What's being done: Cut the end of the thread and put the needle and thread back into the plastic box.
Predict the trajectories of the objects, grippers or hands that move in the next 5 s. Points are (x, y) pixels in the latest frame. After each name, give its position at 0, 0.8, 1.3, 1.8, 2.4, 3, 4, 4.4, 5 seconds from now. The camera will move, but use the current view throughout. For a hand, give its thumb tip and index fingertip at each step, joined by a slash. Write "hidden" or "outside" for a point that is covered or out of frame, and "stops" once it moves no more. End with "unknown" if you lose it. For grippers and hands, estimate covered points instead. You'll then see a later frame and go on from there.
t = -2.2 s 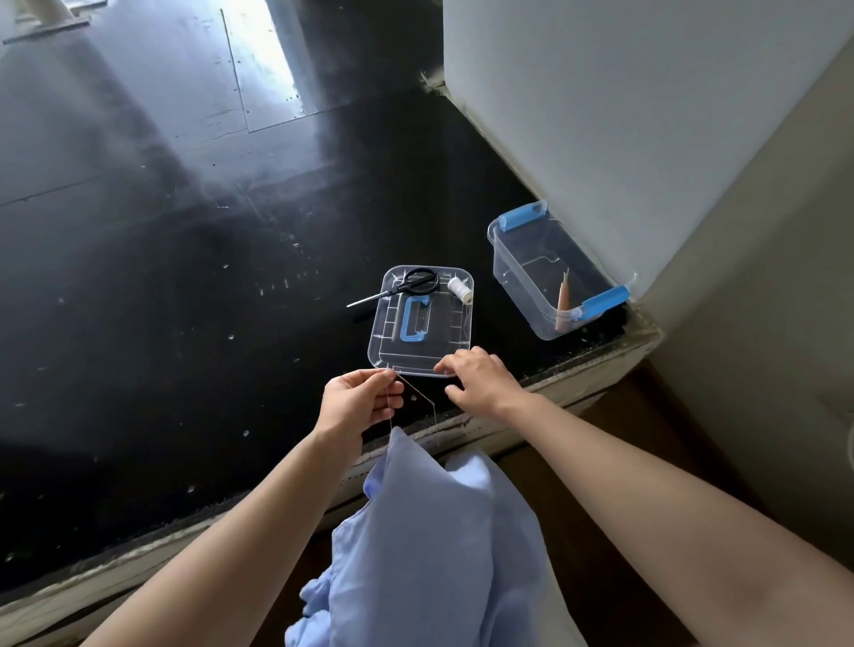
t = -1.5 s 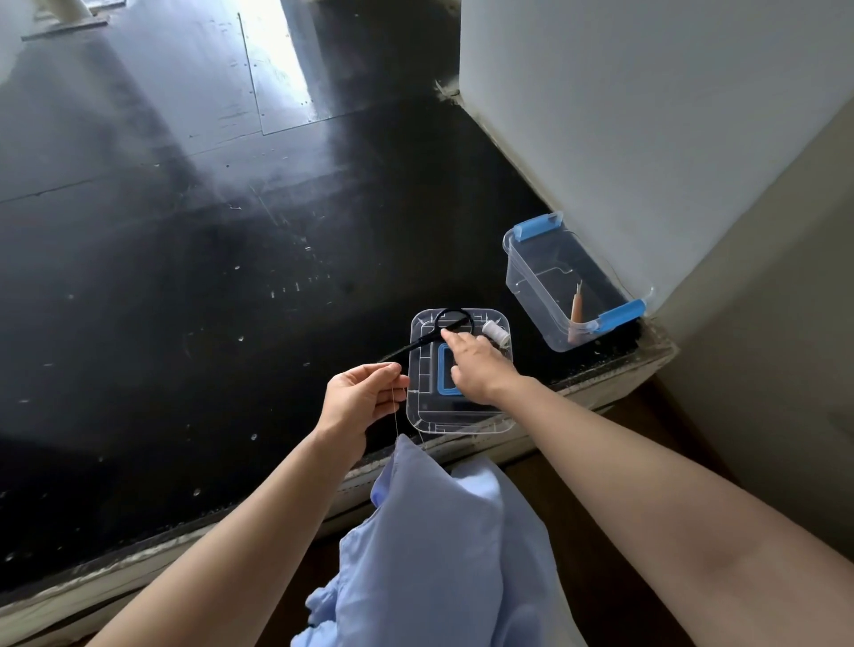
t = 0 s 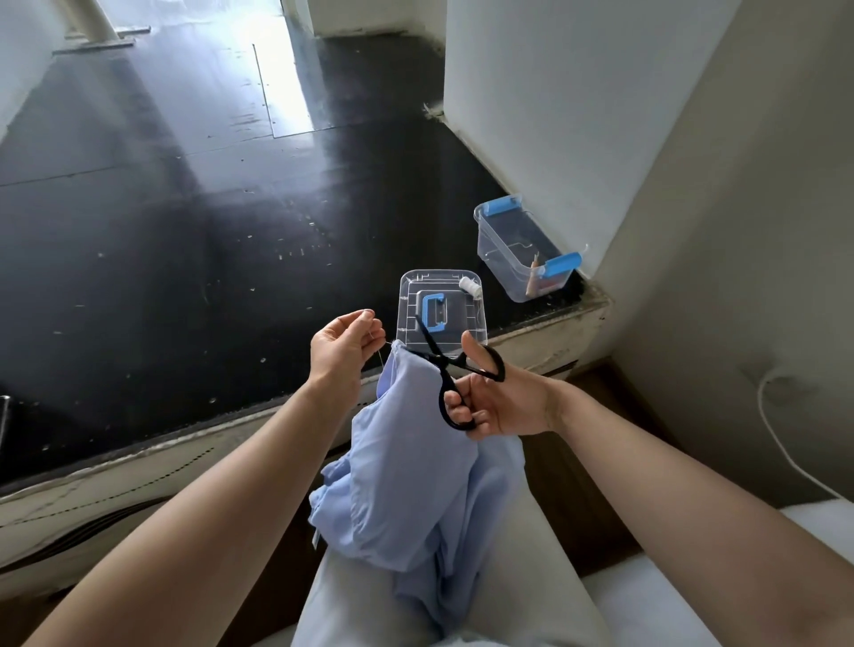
black scissors: (451, 370) (422, 368) (450, 327) (455, 314) (459, 338) stops
white thread spool: (470, 285) (470, 285) (470, 285) (470, 285) (470, 285) (478, 279) (477, 268) (479, 272) (500, 264)
needle with white thread: (378, 334) (381, 341) (384, 300) (422, 261) (452, 285) (513, 286) (491, 283) (492, 285) (498, 284)
left hand: (371, 315)/(375, 317) (373, 331)/(377, 333) (374, 279)/(379, 279) (415, 262)/(420, 263) (415, 274)/(419, 274) (462, 287)/(473, 267) (475, 270)/(476, 276) (477, 272)/(482, 283) (496, 270)/(493, 266)
right hand: (455, 333)/(452, 403) (417, 341)/(424, 384) (448, 340)/(458, 356) (467, 319)/(469, 320) (479, 292)/(482, 299) (514, 291)/(509, 297) (498, 288)/(492, 288) stops

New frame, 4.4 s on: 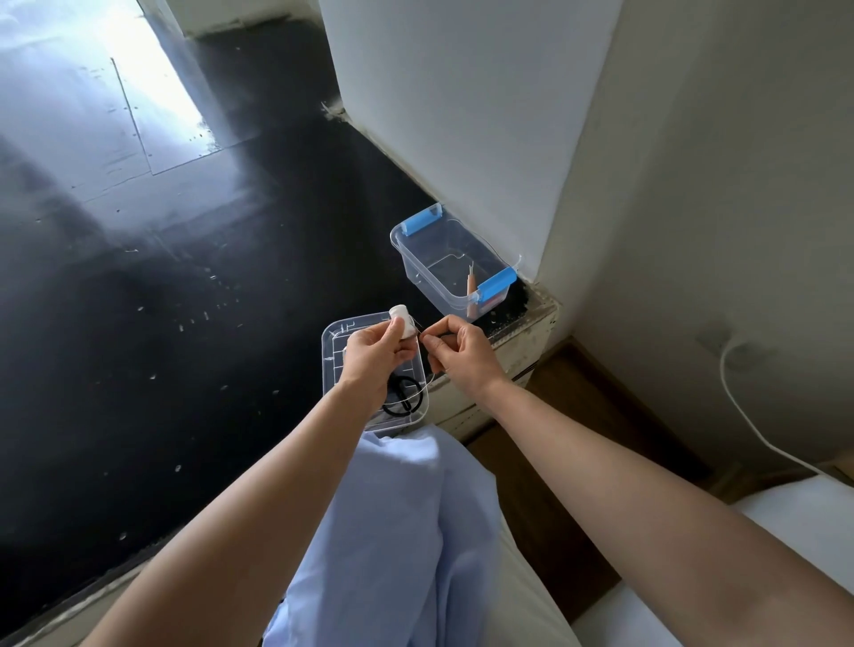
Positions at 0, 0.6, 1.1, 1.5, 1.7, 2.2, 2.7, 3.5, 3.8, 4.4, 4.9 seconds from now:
clear plastic lid with blue handle: (372, 374) (372, 374) (372, 374) (372, 374) (372, 374) (372, 374) (372, 374) (372, 374) (372, 374) (368, 367) (384, 351)
black scissors: (400, 394) (400, 394) (400, 394) (400, 394) (400, 394) (400, 394) (400, 394) (400, 394) (400, 394) (377, 381) (454, 283)
white thread spool: (402, 320) (421, 315) (428, 317) (423, 324) (448, 376) (445, 353) (443, 340) (456, 301) (413, 276) stops
needle with white thread: (419, 334) (422, 340) (431, 333) (443, 352) (465, 352) (459, 342) hidden hidden hidden hidden hidden
left hand: (400, 320)/(410, 327) (418, 321)/(414, 314) (426, 324)/(420, 319) (407, 317)/(418, 312) (436, 353)/(448, 351) (429, 332)/(440, 333) (430, 323)/(432, 328) (451, 315)/(459, 294) (436, 335)/(422, 304) (357, 401)/(371, 396) (409, 398)/(407, 393)
right hand: (423, 336)/(422, 335) (418, 339)/(422, 344) (419, 333)/(424, 340) (458, 349)/(461, 370) (466, 337)/(481, 360) (455, 344)/(452, 357) (447, 341)/(454, 321) (474, 275)/(486, 272) (481, 286)/(483, 280) (394, 395)/(399, 379) (460, 294)/(460, 279)

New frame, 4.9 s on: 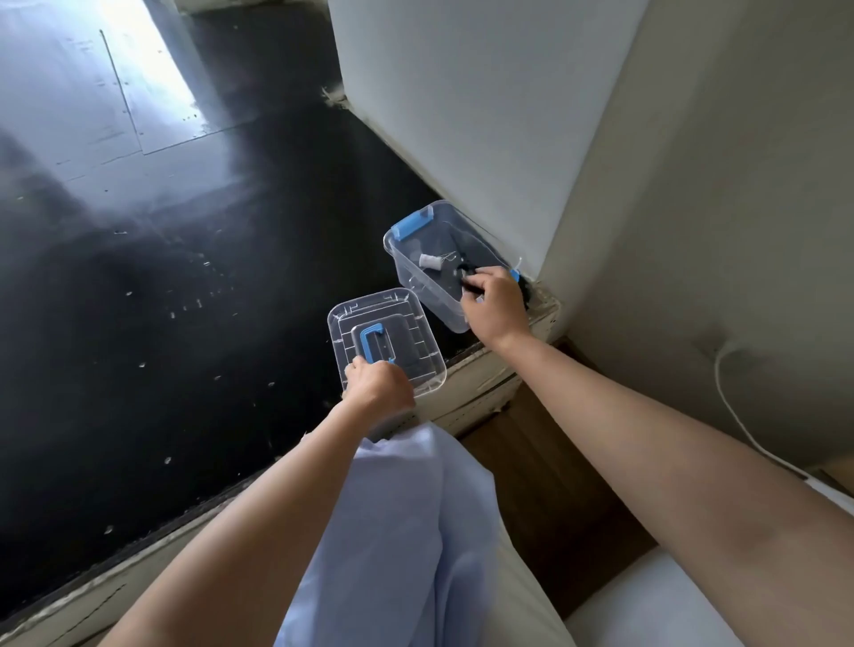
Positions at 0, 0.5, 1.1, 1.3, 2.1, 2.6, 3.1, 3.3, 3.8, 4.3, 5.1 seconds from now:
clear plastic lid with blue handle: (386, 344) (381, 337) (335, 306) (296, 288) (363, 324) (370, 320) (378, 340) (376, 342) (376, 343) (359, 347) (347, 342)
black scissors: (468, 276) (441, 298) (441, 298) (441, 298) hidden hidden hidden hidden hidden hidden hidden
clear plastic box with blue latches: (448, 263) (454, 263) (437, 276) (439, 293) (369, 350) (369, 350) (378, 364) (376, 360) (377, 360) (362, 365) (363, 371)
left hand: (410, 392)/(408, 387) (416, 410)/(420, 389) (368, 348)/(363, 325) (313, 326)/(306, 287) (294, 337)/(291, 317) (321, 325)/(277, 306) (330, 344)/(295, 293) (425, 358)/(405, 309) (435, 366)/(405, 314) (427, 379)/(391, 322) (400, 386)/(381, 338)
right hand: (467, 289)/(466, 274) (462, 316)/(467, 291) (455, 330)/(455, 311) (462, 336)/(465, 326) (454, 314)/(434, 319) (417, 341)/(442, 315) (428, 354)/(450, 308) (443, 334)/(449, 315) (438, 338)/(437, 339) (425, 345)/(416, 352) (405, 354)/(434, 338)

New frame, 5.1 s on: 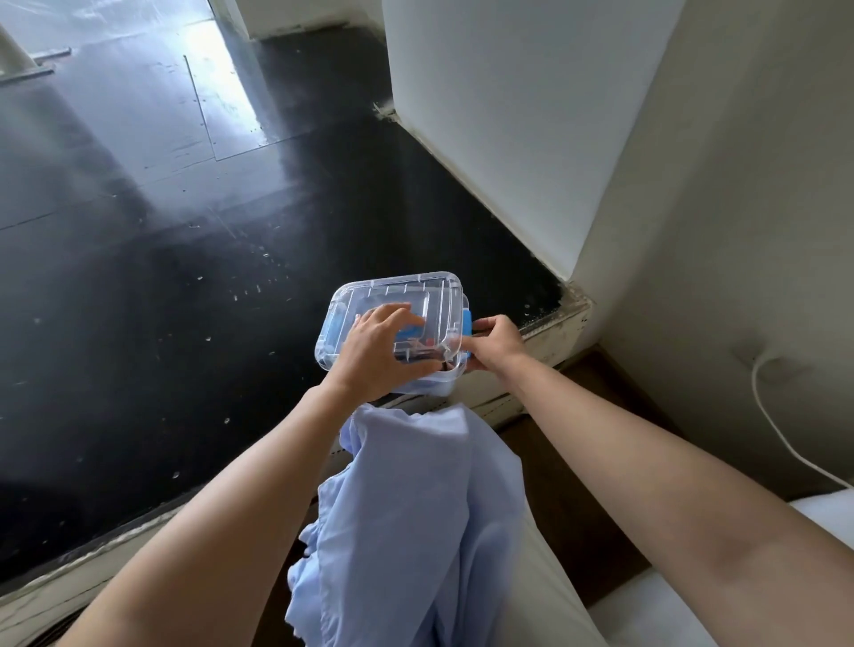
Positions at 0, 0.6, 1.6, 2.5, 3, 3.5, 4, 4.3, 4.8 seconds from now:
clear plastic lid with blue handle: (391, 320) (394, 330) (422, 322) (472, 283) stops
clear plastic box with blue latches: (403, 348) (395, 346) (421, 342) (475, 303) stops
light blue shirt: (410, 526) (410, 526) (410, 526) (409, 540) (417, 508) (395, 386) (329, 330) (314, 289) (273, 247)
left hand: (436, 363)/(420, 321) (443, 380)/(439, 324) (393, 333)/(354, 332) (424, 505)/(405, 408) (389, 416)/(409, 423) (406, 470)/(388, 430) (309, 368)/(325, 382) (216, 364)/(279, 376) (208, 258)/(245, 250)
right hand: (441, 337)/(468, 326) (454, 332)/(464, 333) (477, 325)/(499, 285) (461, 439)/(453, 432) (439, 497)/(448, 432) (432, 380)/(401, 386) (403, 342)/(370, 347) (371, 311)/(369, 321) (330, 280)/(313, 264)

